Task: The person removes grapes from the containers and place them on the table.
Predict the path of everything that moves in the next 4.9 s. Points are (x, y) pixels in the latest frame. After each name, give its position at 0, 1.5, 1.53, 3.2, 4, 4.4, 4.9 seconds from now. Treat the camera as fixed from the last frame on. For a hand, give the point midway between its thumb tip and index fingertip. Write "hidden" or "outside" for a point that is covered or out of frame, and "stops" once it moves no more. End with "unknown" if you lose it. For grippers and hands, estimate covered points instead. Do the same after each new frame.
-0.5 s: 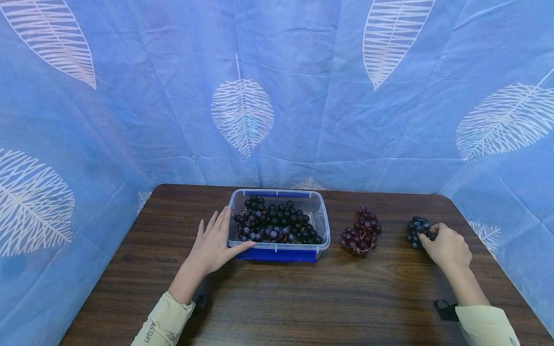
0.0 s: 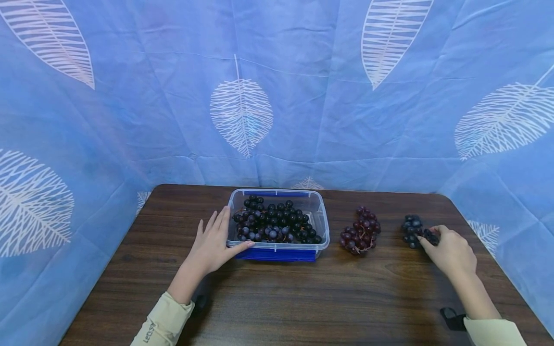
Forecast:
right hand: (435, 235) (418, 251) (417, 251) (371, 248) (345, 235) (327, 231) (307, 227)

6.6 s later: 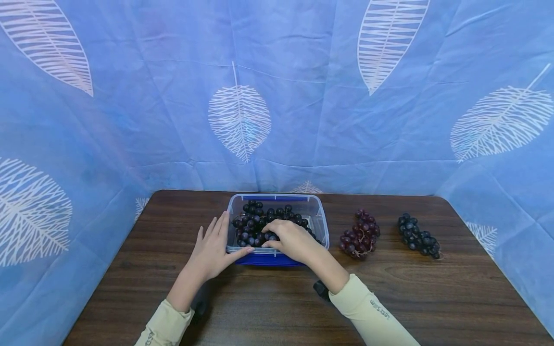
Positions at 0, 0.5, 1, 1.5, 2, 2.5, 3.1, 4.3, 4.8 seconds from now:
long purple grape bunch: (262, 236) (262, 236) (262, 235) (262, 235) (264, 234) (266, 231) (272, 227) (278, 215) (282, 211)
right hand: (268, 239) (267, 240) (269, 238) (273, 236) (274, 230) (274, 222) (276, 216) (279, 195) (283, 188)

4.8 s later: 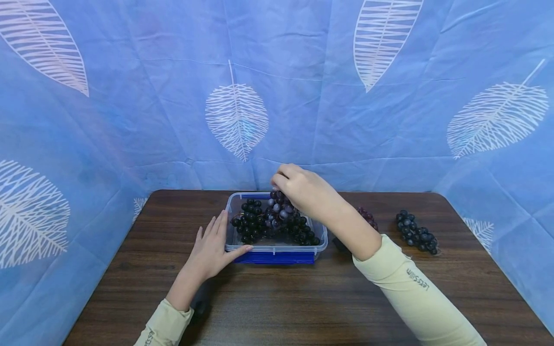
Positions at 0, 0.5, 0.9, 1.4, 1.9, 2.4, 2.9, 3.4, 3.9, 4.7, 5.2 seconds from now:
long purple grape bunch: (280, 209) (283, 205) (290, 207) (302, 212) (316, 217) (332, 227) (344, 237) (350, 247) (351, 256) (368, 272) (378, 280)
right hand: (281, 186) (284, 184) (291, 185) (304, 189) (321, 194) (336, 201) (352, 212) (359, 225) (357, 235) (380, 251) (396, 263)

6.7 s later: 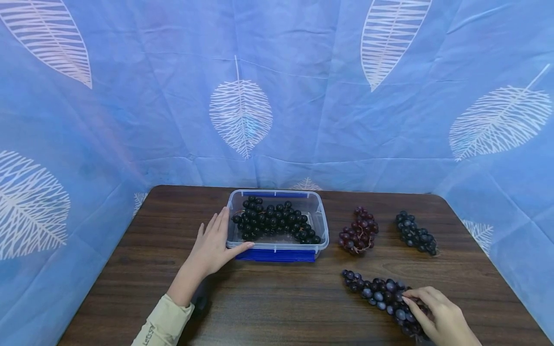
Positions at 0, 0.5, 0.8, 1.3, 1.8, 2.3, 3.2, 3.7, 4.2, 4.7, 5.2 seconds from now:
right hand: (409, 298) (412, 299) (409, 297) (403, 292) (386, 282) (366, 264) (330, 234) (311, 227) (299, 224) (287, 221) (278, 220)

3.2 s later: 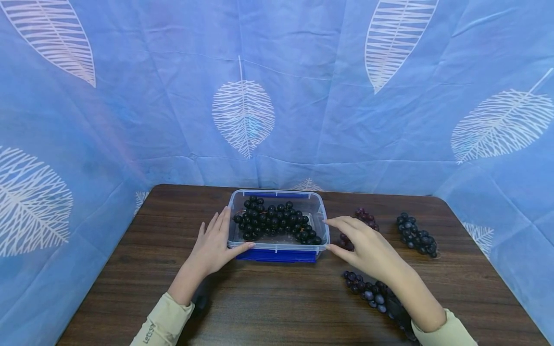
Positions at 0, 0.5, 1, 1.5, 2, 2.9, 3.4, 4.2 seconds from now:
large glossy black grape bunch: (277, 220) (277, 220) (277, 220) (277, 220) (277, 220) (277, 220) (277, 220) (262, 221)
right hand: (332, 235) (313, 227) (301, 224) (288, 222) (279, 221) (271, 218) (271, 220) (272, 222)

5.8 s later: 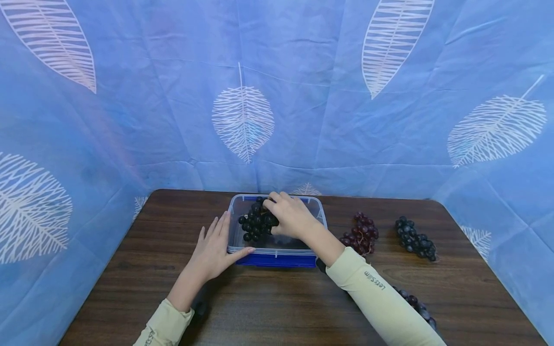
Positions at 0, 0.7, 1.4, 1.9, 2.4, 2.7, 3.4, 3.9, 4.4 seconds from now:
large glossy black grape bunch: (267, 220) (267, 214) (273, 210) (274, 208) (276, 207) (279, 209) (282, 230) (277, 257) (286, 279)
right hand: (272, 219) (274, 213) (281, 210) (286, 209) (291, 208) (295, 211) (301, 231) (296, 261) (307, 283)

